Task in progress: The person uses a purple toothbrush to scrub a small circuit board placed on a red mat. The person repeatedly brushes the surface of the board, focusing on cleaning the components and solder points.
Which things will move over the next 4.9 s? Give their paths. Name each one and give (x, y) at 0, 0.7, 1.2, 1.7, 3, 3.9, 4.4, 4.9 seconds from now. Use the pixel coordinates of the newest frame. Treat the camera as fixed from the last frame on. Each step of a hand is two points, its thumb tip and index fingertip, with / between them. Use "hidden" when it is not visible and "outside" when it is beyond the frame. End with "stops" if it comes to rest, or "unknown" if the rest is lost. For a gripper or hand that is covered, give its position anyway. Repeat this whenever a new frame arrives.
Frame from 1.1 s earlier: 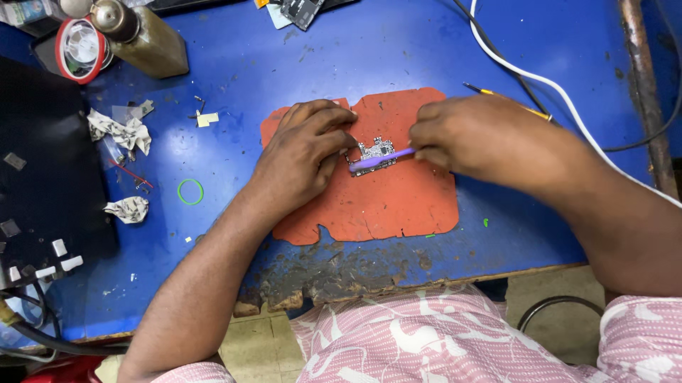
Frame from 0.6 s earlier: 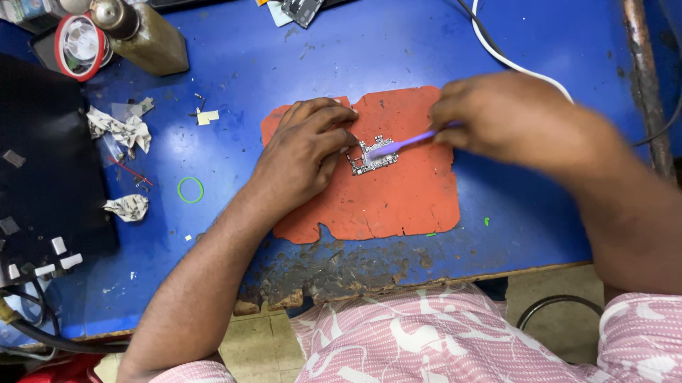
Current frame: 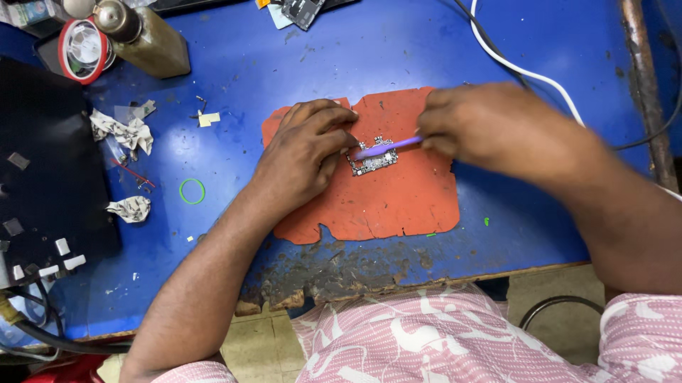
purple toothbrush: (395, 146) (393, 149) (415, 137) (391, 146) (389, 148) (404, 139) (395, 148) (415, 123)
right hand: (438, 142)/(441, 134) (439, 144)/(437, 135) (441, 144)/(437, 131) (439, 145)/(438, 137) (441, 145)/(433, 135) (442, 143)/(441, 136) (440, 149)/(439, 142) (444, 108)/(433, 96)

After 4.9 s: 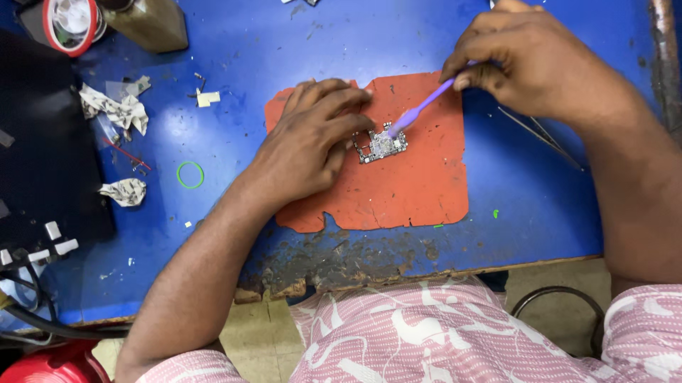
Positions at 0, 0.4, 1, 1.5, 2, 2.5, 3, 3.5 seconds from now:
purple toothbrush: (425, 103) (417, 110) (417, 118) (399, 136) (415, 118) (395, 125) (415, 102) (390, 130)
right hand: (457, 88)/(446, 74) (439, 99)/(443, 85) (442, 102)/(442, 93) (446, 105)/(444, 101) (440, 99)/(441, 93) (444, 96)/(444, 94) (439, 92)/(440, 89) (439, 100)/(439, 94)

